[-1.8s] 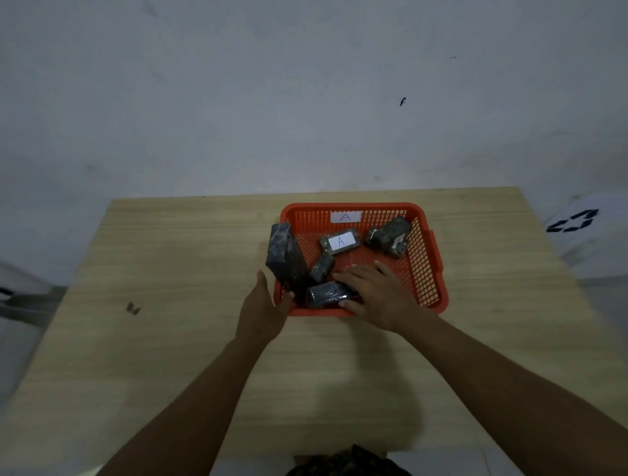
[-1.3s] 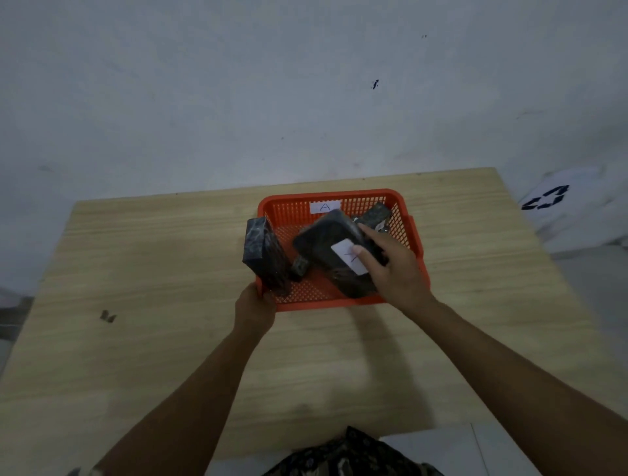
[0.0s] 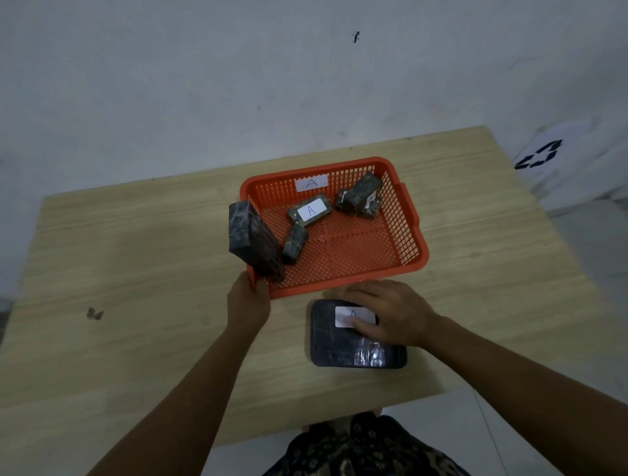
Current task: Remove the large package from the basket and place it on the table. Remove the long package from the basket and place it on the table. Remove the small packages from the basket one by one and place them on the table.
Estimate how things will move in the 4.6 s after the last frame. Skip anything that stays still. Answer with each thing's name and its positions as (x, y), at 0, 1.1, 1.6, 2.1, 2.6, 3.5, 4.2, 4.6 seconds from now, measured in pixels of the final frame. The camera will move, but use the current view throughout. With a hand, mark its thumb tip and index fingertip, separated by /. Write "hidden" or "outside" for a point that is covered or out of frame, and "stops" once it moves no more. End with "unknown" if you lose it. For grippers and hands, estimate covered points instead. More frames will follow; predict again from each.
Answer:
long black package: (255, 240) (305, 231) (451, 194) (436, 243) (435, 241) (429, 194) stops
small dark package with square label: (360, 191) (360, 191) (360, 191) (360, 191) (360, 191) (367, 166) (404, 173) (410, 172)
left hand: (258, 278)/(260, 288) (260, 266)/(260, 277) (256, 257)/(254, 269) (256, 258)/(253, 269) (284, 222)/(261, 205) (332, 172)/(319, 177) (332, 172)/(321, 177) (302, 176)/(293, 175)
right hand: (345, 316)/(339, 291) (318, 210)/(329, 191) (478, 213)/(494, 212) (444, 262)/(454, 265) (436, 210)/(439, 206) (363, 176)/(360, 155) (407, 173)/(407, 175) (354, 169)/(352, 161)

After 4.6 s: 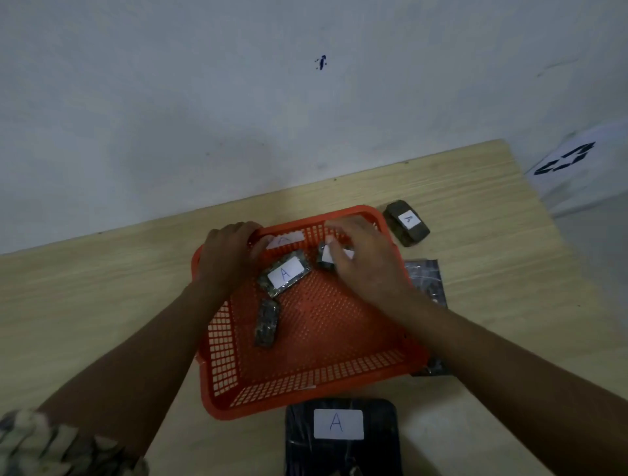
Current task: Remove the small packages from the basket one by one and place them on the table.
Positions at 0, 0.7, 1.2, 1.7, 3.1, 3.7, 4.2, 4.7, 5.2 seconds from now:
orange plastic basket: (308, 312) (314, 311) (312, 320) (313, 323) (310, 320) (310, 320) (315, 326) (314, 327) (310, 322)
small black package with wide label: (267, 322) (271, 305) (311, 195) (320, 211) (325, 210) (325, 210) (322, 212) (316, 199) (314, 298)
left hand: (268, 237)/(259, 231) (263, 239)/(255, 233) (264, 241)/(257, 235) (270, 241)/(258, 238) (284, 237)/(271, 239) (279, 239)/(273, 238) (280, 241)/(261, 244) stops
right hand: (330, 237)/(328, 223) (263, 300)/(262, 281) (308, 193)/(311, 177) (327, 193)/(333, 180) (324, 279)/(312, 252) (309, 280)/(299, 253) (326, 203)/(324, 189) (314, 200)/(312, 191) (313, 299)/(308, 288)

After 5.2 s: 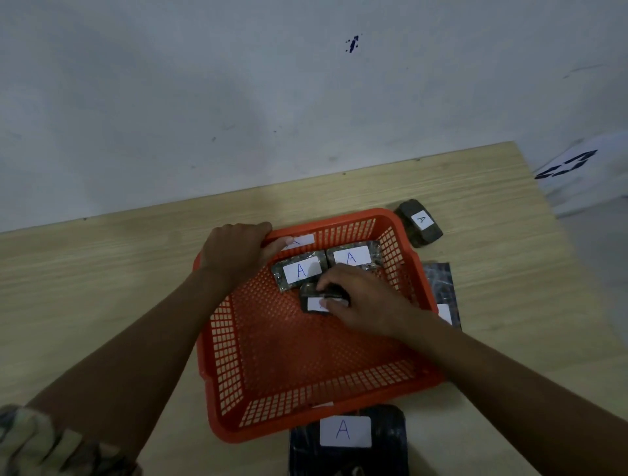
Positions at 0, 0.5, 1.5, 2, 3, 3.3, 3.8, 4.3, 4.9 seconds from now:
small black package with wide label: (323, 299) (315, 303) (309, 308) (310, 297) stops
small dark package with square label: (419, 222) (419, 222) (419, 222) (419, 222) (422, 199) (372, 230) (360, 289) (357, 287) (374, 323)
left hand: (290, 238)/(265, 239) (289, 237)/(262, 240) (289, 238)/(262, 240) (290, 237)/(264, 240) (326, 230)/(298, 238) (327, 232)/(299, 236) (326, 231)/(297, 237) (325, 232)/(296, 237) (335, 375)/(323, 339)
right hand: (323, 301)/(318, 289) (319, 316)/(309, 284) (311, 309)/(309, 295) (312, 305)/(310, 280) (410, 206)/(428, 184) (366, 246)/(375, 201) (361, 295)/(343, 265) (356, 295)/(338, 259) (379, 365)/(378, 352)

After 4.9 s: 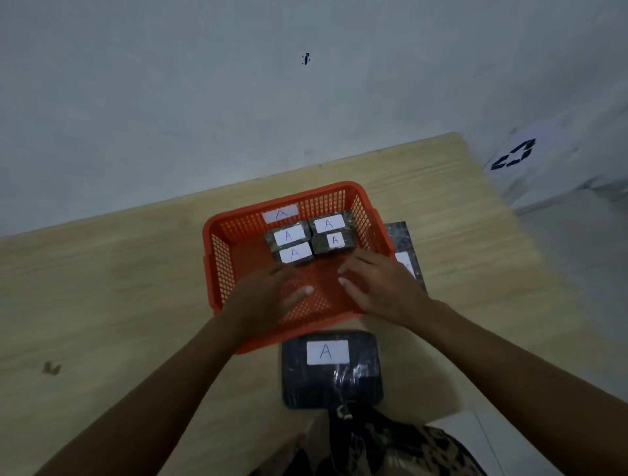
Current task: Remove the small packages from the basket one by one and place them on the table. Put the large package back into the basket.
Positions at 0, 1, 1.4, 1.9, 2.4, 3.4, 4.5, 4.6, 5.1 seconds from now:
large flat black package: (332, 369) (348, 378) (340, 286) (329, 282) stops
left hand: (310, 289)/(302, 272) (286, 339)/(271, 341) (286, 339)/(272, 334) (285, 336)/(271, 335) stops
right hand: (343, 280)/(343, 272) (368, 367)/(374, 342) (365, 268)/(370, 252) (343, 256)/(341, 246) (348, 254)/(335, 248) (297, 242)/(289, 239) (333, 248)/(323, 236) (335, 247)/(323, 237) (334, 241)/(323, 226)

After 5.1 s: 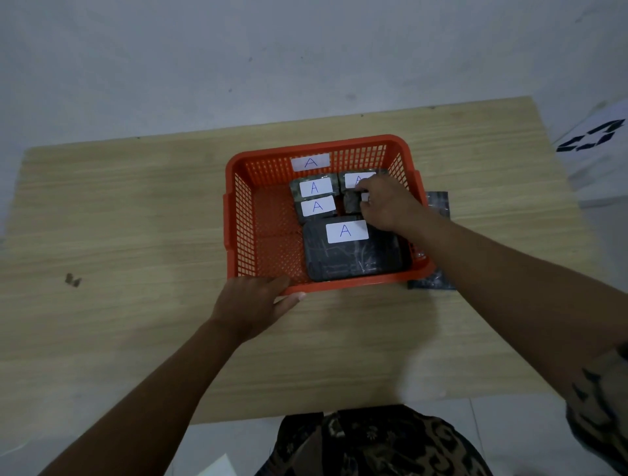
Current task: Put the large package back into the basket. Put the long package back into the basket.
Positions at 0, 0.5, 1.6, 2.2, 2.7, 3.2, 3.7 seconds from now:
long black package: (437, 240) (437, 240) (463, 257) (500, 193) (282, 217) (244, 229) (248, 235)
left hand: (299, 290)/(279, 287) (317, 301)/(297, 286) (344, 292)/(325, 285) (319, 265)/(308, 251) (236, 228)/(212, 203) (235, 225)/(240, 231) (236, 225)/(239, 231)
right hand: (364, 202)/(355, 184) (424, 192)/(420, 182) (411, 284)/(445, 270) (464, 218)/(492, 203) (306, 225)/(311, 219) (272, 246)/(293, 223) (278, 251)/(291, 227)

